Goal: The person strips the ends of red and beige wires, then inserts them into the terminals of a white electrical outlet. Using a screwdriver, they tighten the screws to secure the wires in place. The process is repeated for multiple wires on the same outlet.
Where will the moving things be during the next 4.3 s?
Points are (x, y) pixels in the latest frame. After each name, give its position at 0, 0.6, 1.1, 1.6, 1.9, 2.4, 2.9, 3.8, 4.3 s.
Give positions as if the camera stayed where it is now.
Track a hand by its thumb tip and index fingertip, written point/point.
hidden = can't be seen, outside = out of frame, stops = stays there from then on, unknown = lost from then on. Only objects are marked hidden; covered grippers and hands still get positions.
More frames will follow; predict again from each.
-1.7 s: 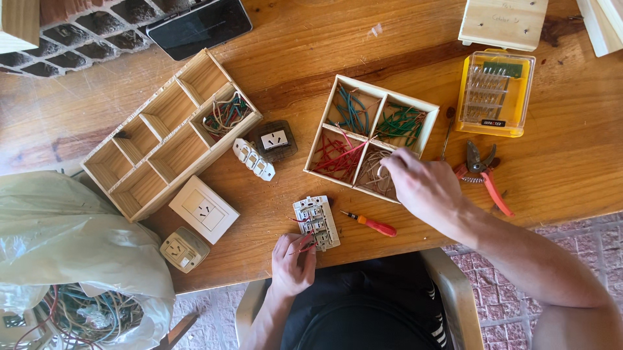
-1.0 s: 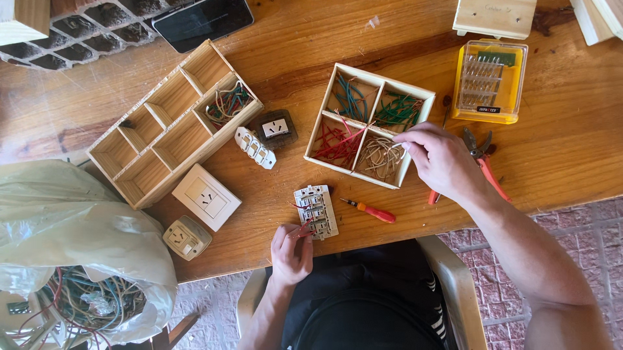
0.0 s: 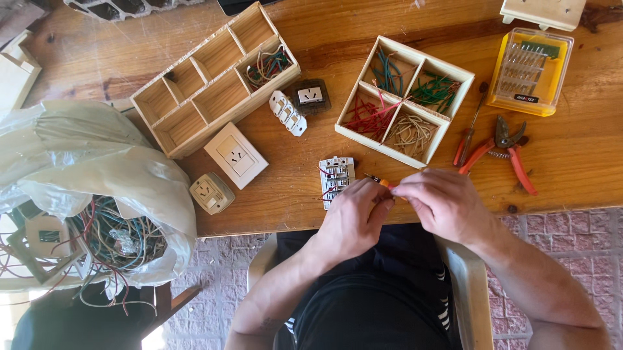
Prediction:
short beige wire: (392, 195) (440, 181) (416, 197) (389, 201) (374, 203) (370, 233) (366, 224) (376, 235) (377, 241)
left hand: (390, 202)/(389, 198) (372, 201)/(368, 205) (408, 203)/(410, 203) (391, 218)/(393, 217) (370, 218)/(371, 220) (354, 236)/(354, 234) (362, 241)/(368, 245) (359, 237)/(362, 239) (362, 240)/(368, 252)
right hand: (404, 193)/(395, 194) (452, 178)/(442, 177) (428, 193)/(418, 191) (396, 213)/(396, 212) (393, 202)/(386, 191) (376, 221)/(389, 237) (368, 237)/(366, 234) (374, 225)/(385, 241) (378, 242)/(374, 238)

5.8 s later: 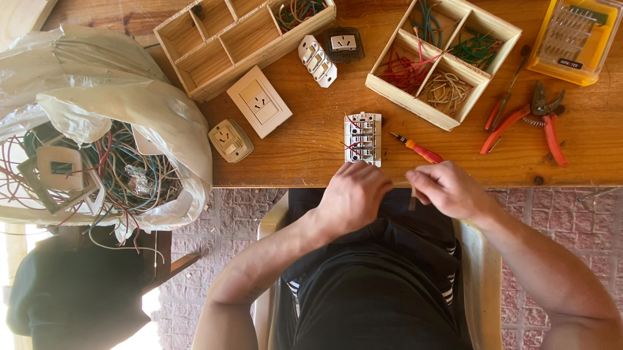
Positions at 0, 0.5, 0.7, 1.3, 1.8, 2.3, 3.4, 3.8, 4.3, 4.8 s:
short beige wire: (412, 192) (405, 181) (398, 183) (401, 174) (404, 176) (395, 183) (413, 198) (402, 180) (405, 161) (385, 127)
left hand: (389, 185)/(386, 183) (398, 189)/(400, 203) (393, 187)/(389, 190) (388, 180)/(394, 191) (396, 191)/(394, 192) (386, 185)/(380, 189) (386, 184)/(386, 189) (381, 176)/(380, 175) (361, 173)/(366, 159) (362, 169)/(341, 117)
right hand: (415, 179)/(421, 200) (406, 181)/(400, 184) (399, 183)/(397, 177) (416, 180)/(415, 181) (400, 187)/(400, 182) (397, 185)/(399, 185) (398, 184)/(406, 209) (403, 190)/(391, 171) (397, 175)/(391, 153) (381, 134)/(378, 120)

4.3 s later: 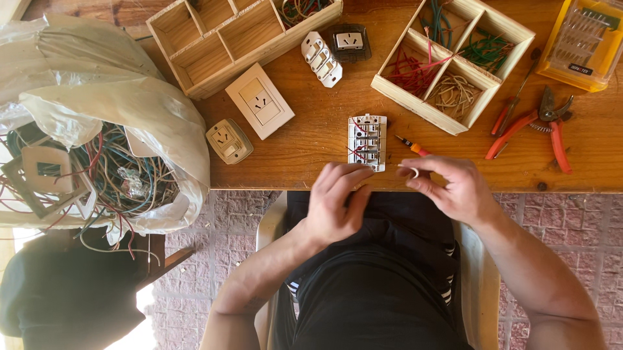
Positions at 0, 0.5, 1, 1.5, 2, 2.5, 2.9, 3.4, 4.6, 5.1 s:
short beige wire: (414, 171) (392, 133) (384, 126) (377, 136) (373, 137) (369, 137) (366, 135) (362, 133) (373, 131) (372, 132)
left hand: (369, 184)/(375, 169) (366, 174)/(347, 121) (371, 172)/(355, 125) (366, 172)/(357, 133) (367, 172)/(359, 135) (369, 172)/(360, 135) (368, 171)/(359, 134) (366, 171)/(354, 131) stops
right hand: (405, 185)/(400, 163) (388, 140)/(386, 126) (387, 130)/(386, 128) (384, 136)/(386, 136) (382, 137)/(385, 139) (378, 135)/(380, 139) (372, 133)/(373, 134) (364, 129)/(368, 131) (374, 137)/(376, 139) (373, 137)/(376, 140)

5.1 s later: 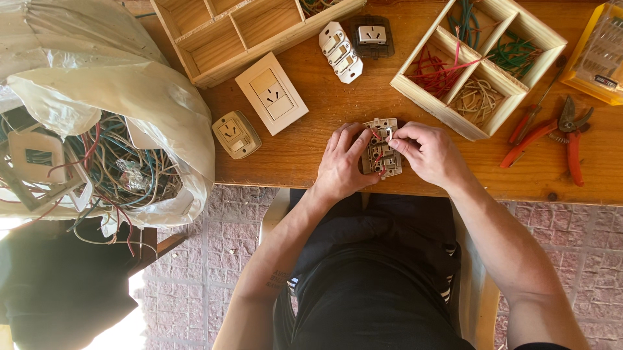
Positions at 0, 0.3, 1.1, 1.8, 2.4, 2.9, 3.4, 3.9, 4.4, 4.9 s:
left hand: (377, 175)/(372, 130) (379, 174)/(372, 131) (382, 173)/(373, 130) (382, 173)/(372, 131) (381, 174)/(375, 130) (382, 173)/(376, 129) (383, 174)/(375, 128) (381, 175)/(376, 128) (381, 183)/(384, 128) (385, 184)/(409, 137)
right hand: (391, 139)/(393, 143) (390, 139)/(391, 142) (391, 142)/(393, 143) (393, 143)/(396, 143) (399, 146)/(401, 144) (399, 136)/(395, 134) (393, 135)/(390, 132) (398, 135)/(392, 130) (429, 161)/(444, 141) (437, 151)/(434, 141)

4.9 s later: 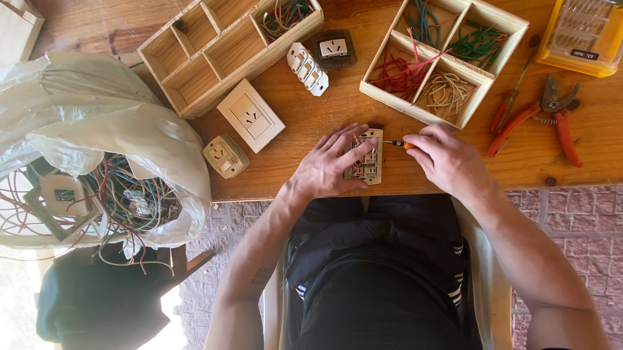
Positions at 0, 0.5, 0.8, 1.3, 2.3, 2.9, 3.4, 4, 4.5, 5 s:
small red and orange screwdriver: (412, 146) (406, 147) (402, 149) (404, 151) (400, 150) (400, 153) (400, 151) stops
right hand: (411, 150)/(408, 140) (406, 153)/(405, 138) (400, 152)/(399, 145) (403, 161)/(405, 144) (395, 153)/(397, 145) (383, 164)/(389, 144) (394, 163)/(393, 141) (394, 151)/(396, 141) stops

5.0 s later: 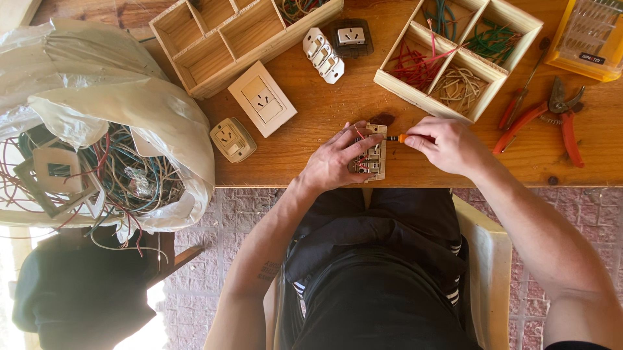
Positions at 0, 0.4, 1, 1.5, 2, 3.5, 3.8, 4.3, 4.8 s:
small red and orange screwdriver: (409, 139) (409, 144) (411, 153) stops
right hand: (406, 138)/(406, 134) (408, 136)/(407, 155) (406, 156)/(408, 149) (407, 157)/(409, 150) (410, 156)/(409, 150) (413, 150)/(414, 144) (413, 151)/(412, 147) (408, 156)/(409, 142) (408, 150)/(409, 147)

